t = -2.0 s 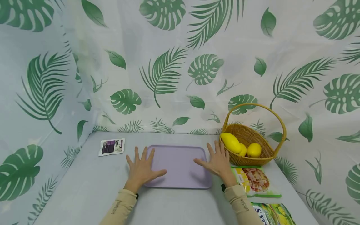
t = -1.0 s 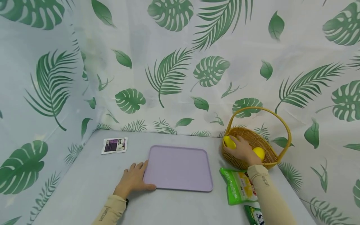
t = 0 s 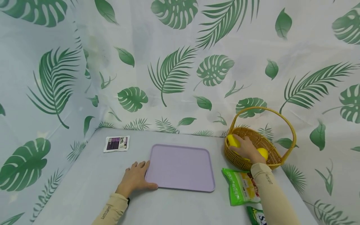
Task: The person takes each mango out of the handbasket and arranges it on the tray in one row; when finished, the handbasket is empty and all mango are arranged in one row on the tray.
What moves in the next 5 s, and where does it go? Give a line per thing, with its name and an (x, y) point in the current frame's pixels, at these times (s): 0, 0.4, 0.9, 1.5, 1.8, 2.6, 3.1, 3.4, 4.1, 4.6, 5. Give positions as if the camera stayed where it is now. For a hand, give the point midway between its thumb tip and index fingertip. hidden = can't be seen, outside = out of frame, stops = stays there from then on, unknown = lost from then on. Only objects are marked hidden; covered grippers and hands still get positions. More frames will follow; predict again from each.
yellow mango: (234, 142) (227, 140) (216, 143) (202, 148) (192, 151) (170, 152) (162, 151) (159, 151) stops
right hand: (237, 141) (231, 138) (220, 139) (206, 144) (197, 147) (176, 151) (168, 149) (165, 149) (165, 150) (181, 148) (199, 141)

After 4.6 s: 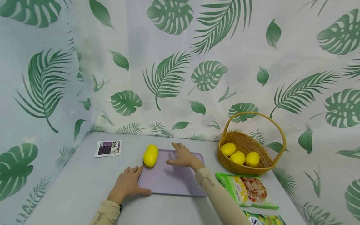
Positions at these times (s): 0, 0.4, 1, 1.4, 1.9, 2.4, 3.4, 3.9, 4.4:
right hand: (175, 152) (193, 145) (219, 141) (231, 146) (238, 148) (241, 151) (240, 155) (242, 153) (243, 148)

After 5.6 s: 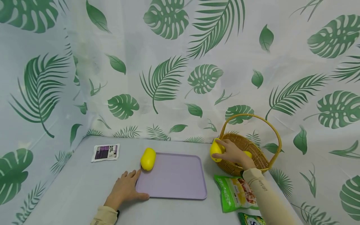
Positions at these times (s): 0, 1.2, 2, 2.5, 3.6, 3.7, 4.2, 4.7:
yellow mango: (217, 151) (178, 161) (165, 161) (162, 161) stops
right hand: (220, 147) (181, 158) (169, 158) (165, 158) (185, 153) (188, 152) (204, 148) (215, 148)

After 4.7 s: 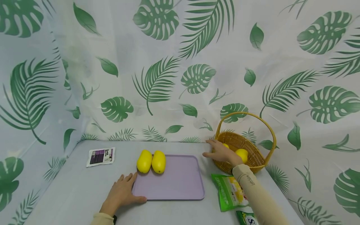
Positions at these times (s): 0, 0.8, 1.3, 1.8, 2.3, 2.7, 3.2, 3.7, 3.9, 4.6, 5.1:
yellow mango: (224, 148) (224, 148) (221, 150) (220, 150) (221, 150) (222, 150) (224, 148) (221, 147) (215, 148) (191, 156) (181, 160)
right hand: (210, 147) (223, 145) (225, 146) (224, 148) (225, 149) (226, 148) (229, 145) (226, 146) (220, 148) (197, 155) (188, 159)

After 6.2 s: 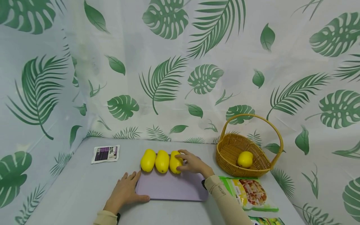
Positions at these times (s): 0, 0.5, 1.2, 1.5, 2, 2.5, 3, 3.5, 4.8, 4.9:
yellow mango: (245, 159) (245, 159) (245, 159) (245, 159) (245, 159) (245, 159) (246, 160) (246, 159) (243, 153) (241, 152)
right hand: (182, 163) (184, 159) (205, 153) (215, 151) (227, 151) (240, 155) (247, 156) (247, 157) (243, 152) (241, 152)

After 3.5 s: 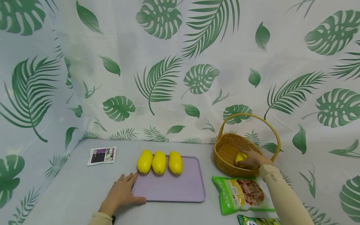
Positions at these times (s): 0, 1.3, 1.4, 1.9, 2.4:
yellow mango: (242, 159) (238, 153) (236, 152) (217, 157) (198, 165)
right hand: (244, 156) (240, 152) (238, 152) (219, 158) (203, 166)

